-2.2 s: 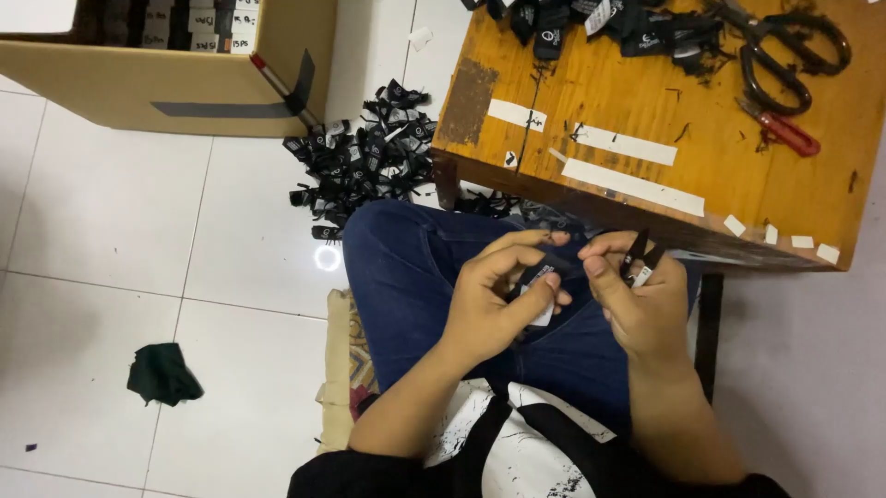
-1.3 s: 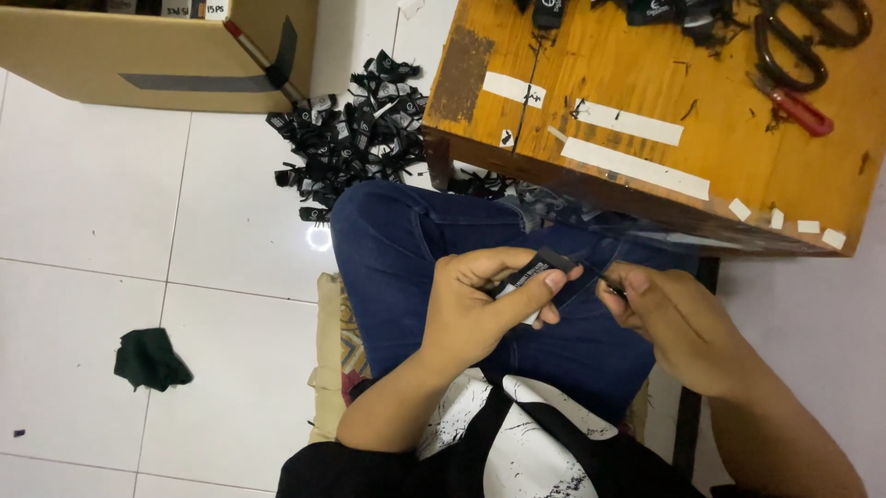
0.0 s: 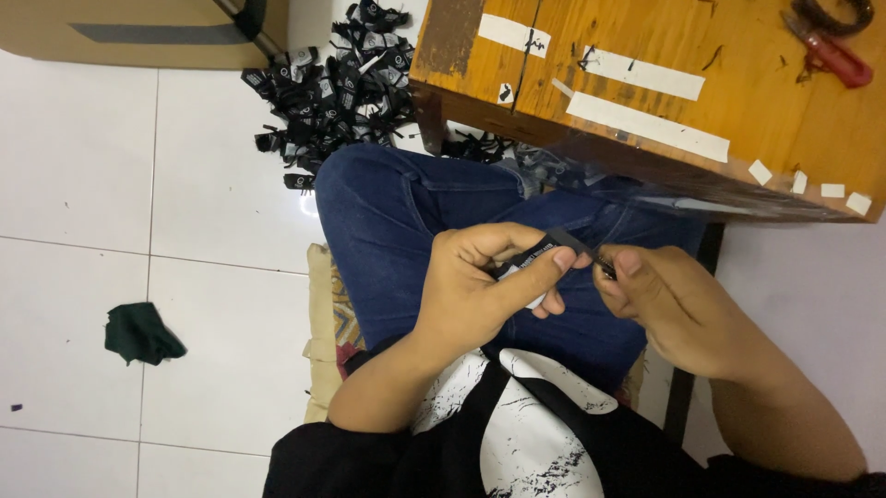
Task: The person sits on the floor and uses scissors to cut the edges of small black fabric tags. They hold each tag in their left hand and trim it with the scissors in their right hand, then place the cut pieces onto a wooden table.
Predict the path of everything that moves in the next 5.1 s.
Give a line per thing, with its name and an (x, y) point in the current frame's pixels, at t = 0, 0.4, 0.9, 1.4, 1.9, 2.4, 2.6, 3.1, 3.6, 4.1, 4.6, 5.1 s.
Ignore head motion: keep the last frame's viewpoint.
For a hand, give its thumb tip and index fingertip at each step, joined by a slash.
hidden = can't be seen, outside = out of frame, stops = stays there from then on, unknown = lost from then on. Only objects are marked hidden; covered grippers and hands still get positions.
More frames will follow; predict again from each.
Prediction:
left hand: (569, 258)/(574, 264) (569, 259)/(575, 263) (574, 267)/(578, 273) (577, 271)/(578, 277) (578, 274)/(578, 282) (578, 277)/(579, 282) (578, 277)/(578, 282) (571, 275)/(573, 284) (564, 273)/(570, 275) (569, 273)/(574, 275) stops
right hand: (622, 258)/(635, 316) (622, 261)/(631, 317) (621, 261)/(635, 317) (618, 261)/(636, 318) (619, 265)/(635, 320) (618, 264)/(636, 320) (611, 264)/(631, 320) (607, 264)/(627, 320) (605, 265)/(625, 321) (605, 269)/(618, 323) stops

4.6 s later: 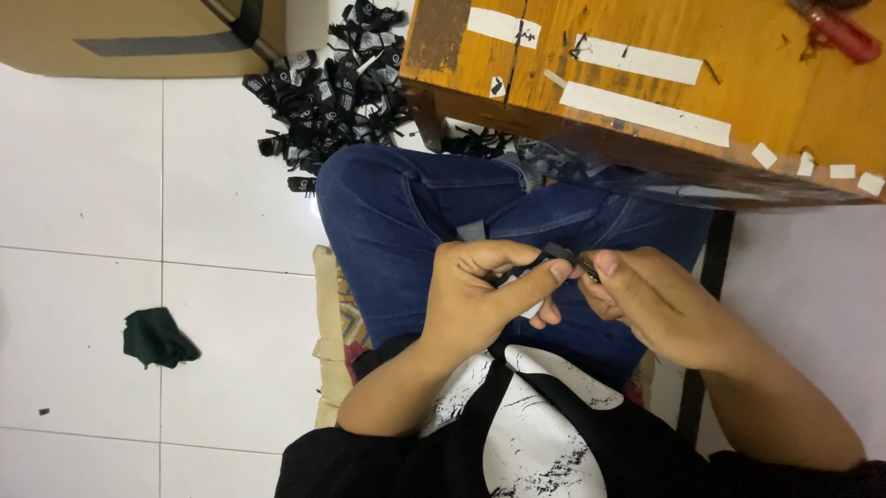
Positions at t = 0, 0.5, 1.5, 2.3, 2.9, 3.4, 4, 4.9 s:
black fabric tag with white label: (536, 267) (538, 265) (541, 267) (546, 268) (544, 266) (549, 273) (550, 264) (559, 251)
small black thread snips: (590, 270) (588, 268) (585, 268) (585, 267) (658, 241) (657, 251) (633, 298) (655, 247)
left hand: (566, 270)/(569, 275) (567, 266)/(569, 275) (572, 270)/(571, 278) (573, 271)/(573, 280) (559, 264)/(570, 264) (581, 284)/(574, 233) (542, 263)/(533, 196) (568, 265)/(516, 174)
right hand: (599, 262)/(612, 317) (599, 257)/(616, 316) (595, 256)/(610, 313) (596, 256)/(611, 312) (668, 262)/(610, 273) (583, 263)/(586, 261) (574, 311)/(573, 285) (578, 252)/(589, 235)

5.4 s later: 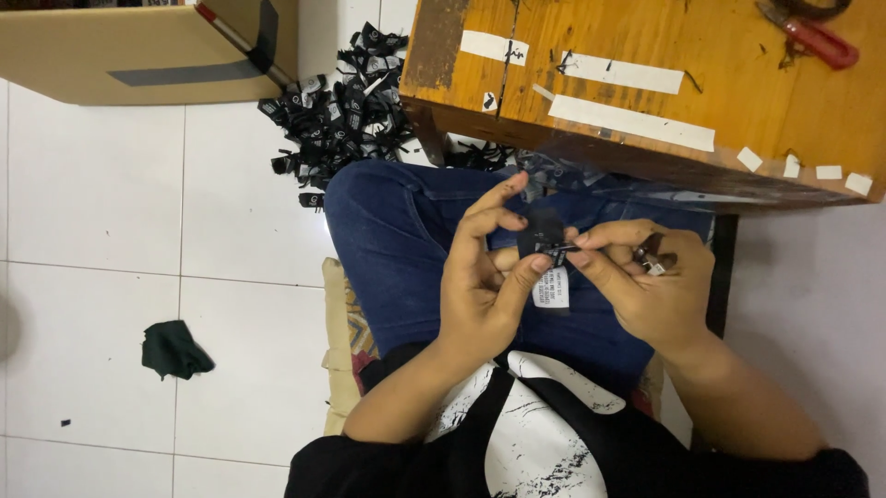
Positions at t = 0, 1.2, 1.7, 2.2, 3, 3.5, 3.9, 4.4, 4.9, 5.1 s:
black fabric tag with white label: (547, 253) (550, 268) (552, 273) (554, 274) (544, 282) (547, 282) (541, 280) (532, 280) stops
small black thread snips: (649, 256) (645, 259) (639, 267) (653, 274) (629, 252) (630, 228) (670, 220) (592, 272) (588, 276) (586, 276)
left hand: (542, 256)/(524, 225) (556, 266)/(548, 247) (564, 274)/(542, 257) (566, 279)/(556, 244) (566, 273)/(561, 277) (573, 282)/(568, 279) (566, 276)/(564, 280) (557, 271)/(559, 277) stops
right hand: (572, 247)/(583, 244) (577, 251)/(583, 245) (576, 260)/(583, 255) (584, 276)/(590, 273) (565, 272)/(564, 256) (588, 258)/(576, 259) (686, 207)/(612, 218) (599, 261)/(610, 316) (600, 268)/(614, 318) (596, 269)/(610, 318)

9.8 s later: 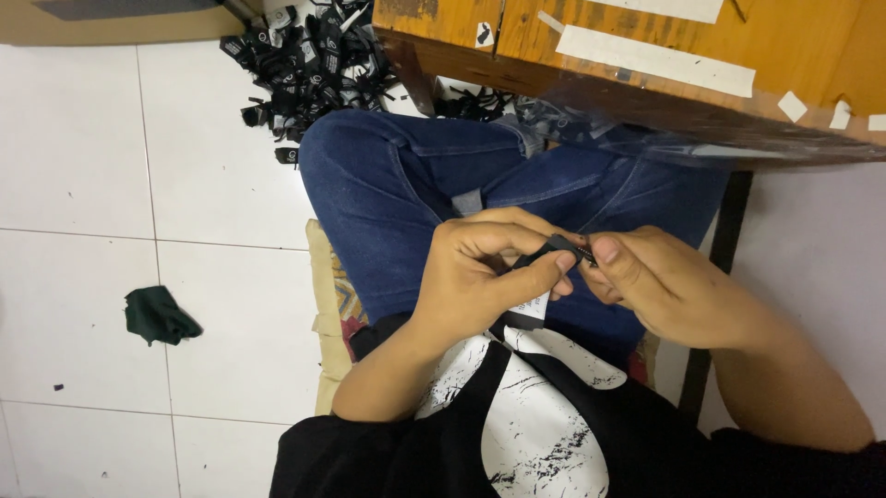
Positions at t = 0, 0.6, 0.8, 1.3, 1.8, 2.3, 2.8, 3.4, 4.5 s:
black fabric tag with white label: (539, 266) (537, 266) (537, 266) (540, 269) (544, 261) (555, 247) (562, 226) (552, 258) (544, 253)
small black thread snips: (587, 256) (585, 256) (587, 256) (585, 257) (654, 226) (617, 318) (666, 220) (658, 218) (599, 242)
left hand: (573, 264)/(572, 263) (572, 265)/(572, 265) (571, 266)/(571, 266) (574, 270)/(570, 273) (563, 259)/(572, 239) (556, 237)/(571, 204) (574, 241)/(549, 169) (575, 252)/(580, 245) (572, 247)/(576, 240)
right hand: (597, 246)/(613, 301) (594, 246)/(615, 301) (598, 244)/(620, 298) (592, 247)/(611, 300) (663, 215)/(635, 268) (560, 297)/(554, 294) (585, 215)/(604, 223) (636, 237)/(607, 222) (614, 232)/(624, 290)

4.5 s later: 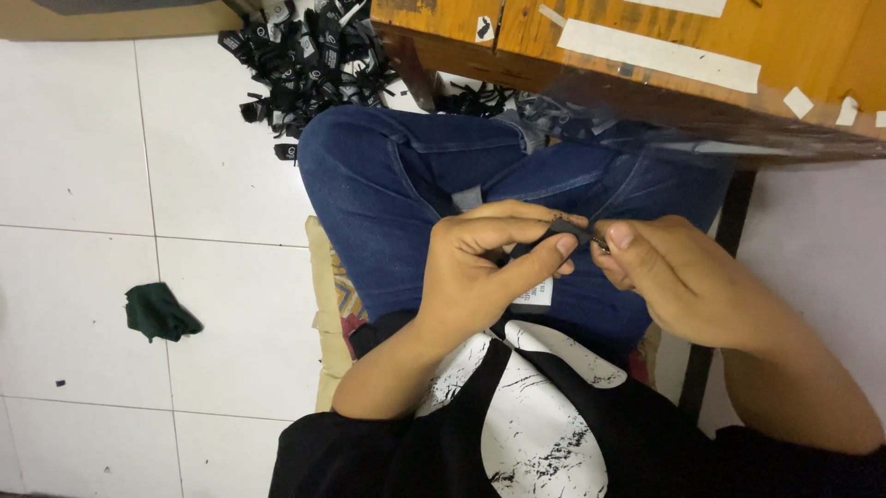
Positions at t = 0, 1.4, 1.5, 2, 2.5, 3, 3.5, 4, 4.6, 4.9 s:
left hand: (572, 246)/(577, 239) (569, 248)/(573, 241) (567, 246)/(571, 242) (567, 248)/(571, 241) (567, 248)/(571, 241) (570, 251)/(574, 247) (571, 251)/(575, 251) (572, 257)/(573, 249) (574, 255)/(574, 259) (576, 259)/(576, 259)

